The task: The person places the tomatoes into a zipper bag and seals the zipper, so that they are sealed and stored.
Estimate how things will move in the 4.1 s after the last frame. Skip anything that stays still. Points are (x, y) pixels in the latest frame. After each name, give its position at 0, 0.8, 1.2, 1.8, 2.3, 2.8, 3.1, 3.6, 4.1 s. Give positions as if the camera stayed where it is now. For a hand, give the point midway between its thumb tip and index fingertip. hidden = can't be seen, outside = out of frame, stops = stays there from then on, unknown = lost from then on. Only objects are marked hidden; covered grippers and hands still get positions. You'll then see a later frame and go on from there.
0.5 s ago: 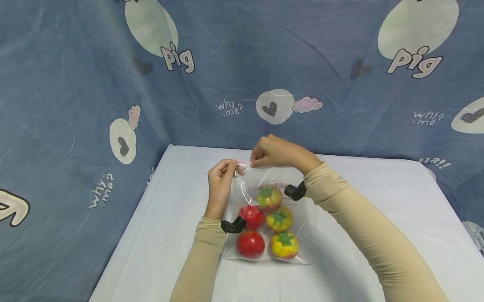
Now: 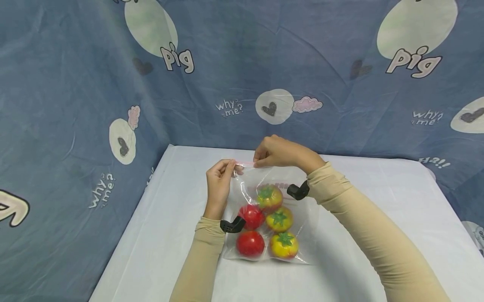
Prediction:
right hand: (248, 167) (254, 167) (255, 167) (258, 167) (262, 167) (262, 167) (265, 167) (268, 167) (271, 166)

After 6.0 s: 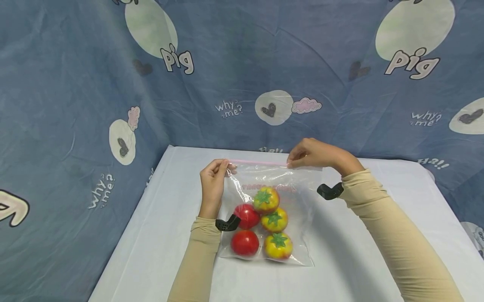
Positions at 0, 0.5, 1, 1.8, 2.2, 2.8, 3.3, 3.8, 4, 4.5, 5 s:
clear zipper bag of tomatoes: (268, 214) (266, 213) (265, 213) (265, 213) (264, 212) (265, 212) (265, 213) (266, 216) (268, 219) (271, 224) hidden
left hand: (223, 162) (220, 161) (220, 162) (219, 162) (218, 161) (218, 161) (219, 162) (223, 166) (225, 168) (228, 173) unknown
right hand: (281, 167) (278, 167) (277, 168) (290, 168) (296, 168) (301, 168) (300, 169) (299, 173) (299, 175) (298, 179) unknown

